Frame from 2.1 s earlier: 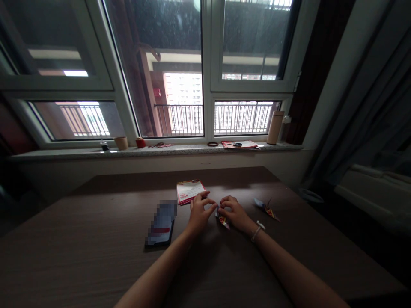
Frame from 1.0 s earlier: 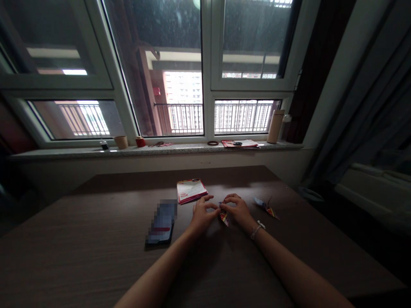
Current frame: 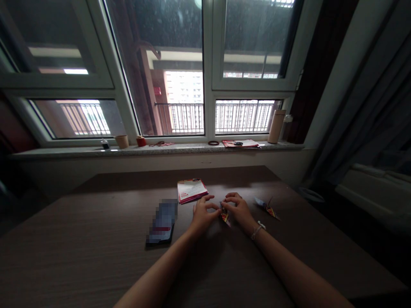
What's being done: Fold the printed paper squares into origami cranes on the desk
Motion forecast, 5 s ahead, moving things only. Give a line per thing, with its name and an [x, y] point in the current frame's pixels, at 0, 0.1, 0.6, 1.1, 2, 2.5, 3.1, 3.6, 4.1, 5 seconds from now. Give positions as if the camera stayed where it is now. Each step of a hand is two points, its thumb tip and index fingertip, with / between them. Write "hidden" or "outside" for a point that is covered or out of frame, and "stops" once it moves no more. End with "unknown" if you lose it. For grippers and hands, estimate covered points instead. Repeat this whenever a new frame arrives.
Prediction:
blue and orange origami crane: [225, 215] [225, 216] [225, 217] [225, 218] [225, 217] [222, 215] [216, 208] [219, 204] [219, 209] [218, 211]
left hand: [220, 210]/[220, 211] [221, 211]/[221, 212] [217, 206]/[218, 205] [217, 205]/[217, 205] [216, 206]/[217, 206] [214, 204]/[214, 204] [211, 201]/[210, 202] [206, 199]/[208, 199] [214, 207]/[212, 211] [217, 208]/[215, 213]
right hand: [222, 203]/[223, 204] [222, 202]/[223, 203] [220, 205]/[221, 206] [219, 204]/[221, 205] [220, 204]/[220, 204] [220, 205]/[219, 201] [219, 211]/[221, 210] [225, 203]/[225, 204] [223, 206]/[223, 208] [218, 210]/[220, 211]

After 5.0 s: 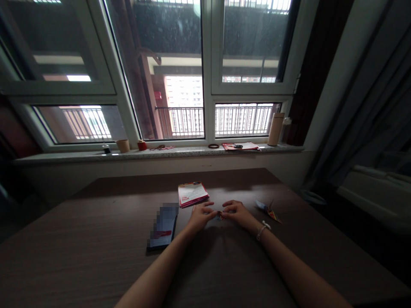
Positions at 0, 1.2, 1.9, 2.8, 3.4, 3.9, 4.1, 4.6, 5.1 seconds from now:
blue and orange origami crane: [220, 215] [220, 214] [220, 214] [220, 211] [221, 213] [219, 212] [219, 211] [218, 212] [223, 207]
left hand: [218, 211]/[216, 216] [216, 210]/[214, 214] [215, 211]/[214, 213] [216, 208]/[213, 211] [216, 215]/[215, 210] [216, 219]/[217, 210] [216, 218]/[216, 209] [216, 219]/[216, 210] [221, 212]/[221, 204]
right hand: [220, 213]/[222, 215] [222, 212]/[225, 215] [224, 213]/[226, 215] [224, 209]/[226, 212] [223, 211]/[226, 214] [224, 210]/[224, 210] [224, 214]/[221, 204] [225, 218]/[222, 210] [228, 212]/[225, 207]

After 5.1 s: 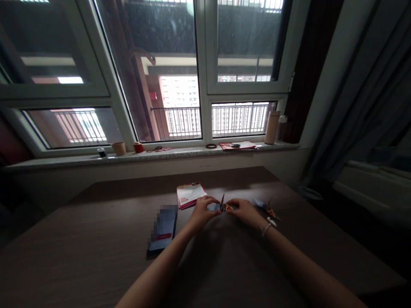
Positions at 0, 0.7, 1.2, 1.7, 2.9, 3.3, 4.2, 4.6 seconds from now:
blue and orange origami crane: [222, 207] [250, 209] [260, 207] stops
left hand: [220, 213]/[220, 204] [246, 213]/[248, 204] [254, 212]/[256, 202] [250, 210]/[252, 205] [236, 218]/[238, 210] [221, 222]/[223, 213] [201, 209]/[201, 202] [196, 207]/[194, 200]
right hand: [227, 212]/[224, 207] [255, 214]/[252, 209] [265, 212]/[262, 208] [267, 212]/[268, 212] [250, 219]/[243, 215] [230, 217]/[227, 215] [213, 207]/[208, 203] [205, 203]/[198, 197]

